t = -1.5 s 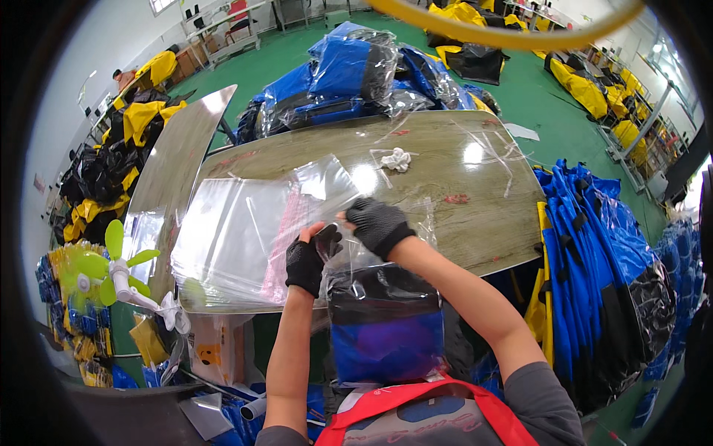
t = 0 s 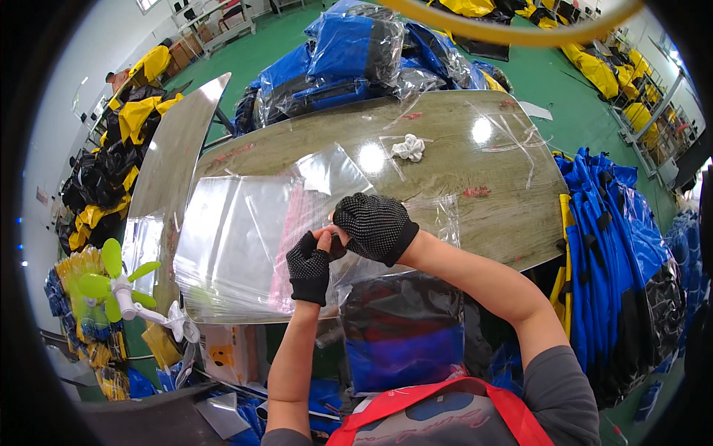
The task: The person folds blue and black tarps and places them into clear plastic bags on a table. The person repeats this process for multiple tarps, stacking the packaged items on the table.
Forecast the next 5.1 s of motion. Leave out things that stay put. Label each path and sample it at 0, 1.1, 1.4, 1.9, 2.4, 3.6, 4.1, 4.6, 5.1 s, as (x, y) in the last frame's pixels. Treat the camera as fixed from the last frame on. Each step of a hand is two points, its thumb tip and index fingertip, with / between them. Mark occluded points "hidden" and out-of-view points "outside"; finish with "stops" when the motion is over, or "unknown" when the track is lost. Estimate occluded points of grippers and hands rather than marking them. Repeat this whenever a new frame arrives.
folded blue and black tarp in clear bag: (402, 329) (397, 327) (397, 328) (394, 331) (387, 96) (421, 73) stops
blue and black tarp: (633, 251) (633, 251) (633, 251) (633, 251) (655, 279) (419, 226) (414, 229) (400, 283) (398, 287)
left hand: (328, 234)/(334, 230) (298, 242)/(302, 244) (314, 322)/(315, 317) (370, 300)/(366, 274) (324, 167)/(352, 147) (222, 233)/(214, 223) (419, 282)/(425, 245) (353, 333)/(350, 293) (276, 316)/(256, 260)
right hand: (341, 232)/(334, 219) (449, 204)/(433, 207) (474, 297)/(458, 285) (468, 296)/(474, 271) (635, 223)/(635, 230) (539, 251)/(549, 225) (499, 81)/(501, 72) (530, 299)/(529, 287) (523, 302)/(519, 284)

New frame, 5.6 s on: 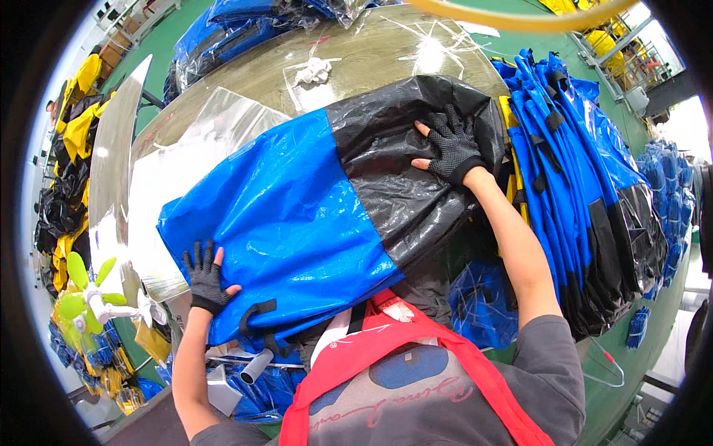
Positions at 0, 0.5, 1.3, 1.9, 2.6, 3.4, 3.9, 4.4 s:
blue and black tarp: (334, 206) (330, 212) (295, 192) (282, 201) (313, 187) (348, 161) (336, 159) (288, 186)
left hand: (239, 289)/(217, 247) (366, 224)/(376, 178) (186, 315)/(185, 285) (235, 237)/(213, 209) (192, 207)/(193, 199) (408, 169)/(394, 129) (410, 160)/(399, 127) (225, 223)/(203, 204)
right hand: (415, 162)/(419, 122) (426, 247)/(421, 236) (389, 126)/(393, 121) (395, 136)/(416, 132) (372, 134)/(395, 135) (439, 128)/(455, 131) (452, 119)/(455, 111) (344, 213)/(334, 192)

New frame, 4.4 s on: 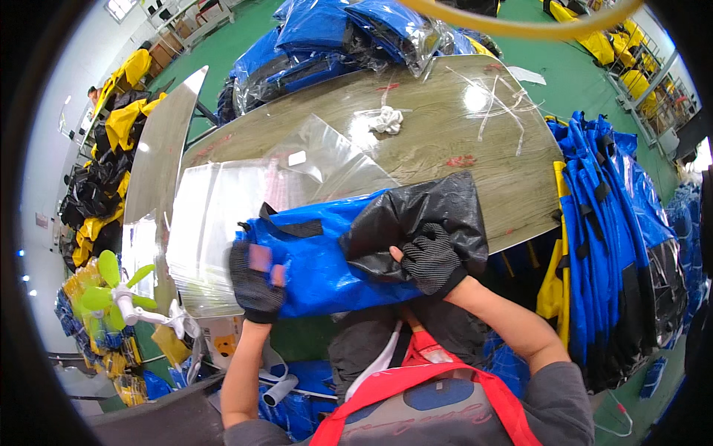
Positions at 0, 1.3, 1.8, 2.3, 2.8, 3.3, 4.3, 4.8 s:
blue and black tarp: (359, 248) (404, 230) (425, 237) (420, 257) (487, 211) (472, 254) (450, 298) (381, 334)
clear plastic bag: (329, 167) (329, 167) (329, 167) (329, 167) (329, 167) (329, 167) (351, 253) (329, 250)
crumpled white rag: (385, 120) (385, 120) (385, 120) (385, 120) (385, 120) (371, 123) stops
left hand: (280, 267)/(259, 246) (448, 224)/(434, 188) (442, 199)/(451, 179) (451, 215)/(465, 200) (450, 238)/(419, 204) (371, 126)/(366, 118) (352, 251)/(360, 237) (350, 307)/(356, 284)
right hand: (402, 270)/(393, 249) (354, 292)/(353, 273) (436, 233)/(459, 193) (454, 298)/(458, 271) (518, 257)/(512, 236) (504, 289)/(500, 274) (496, 320)/(490, 297) (414, 237)/(414, 236)

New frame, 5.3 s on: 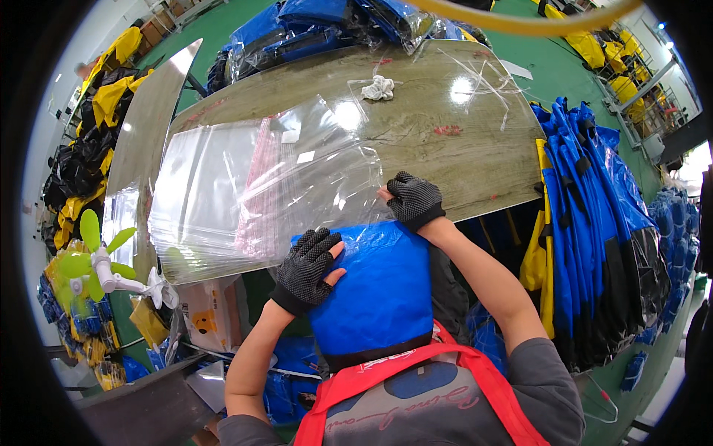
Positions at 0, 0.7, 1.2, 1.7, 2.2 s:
clear plastic bag: (323, 190) (324, 201) (331, 203) (348, 213) (363, 220)
left hand: (341, 270)/(343, 245) (343, 279)/(339, 249) (332, 280)/(323, 249) (302, 267)/(289, 246) (328, 310)/(330, 274)
right hand: (380, 194)/(386, 193) (408, 200)/(405, 202) (402, 236)/(410, 225) (427, 273)/(419, 271) (433, 260)/(428, 253)

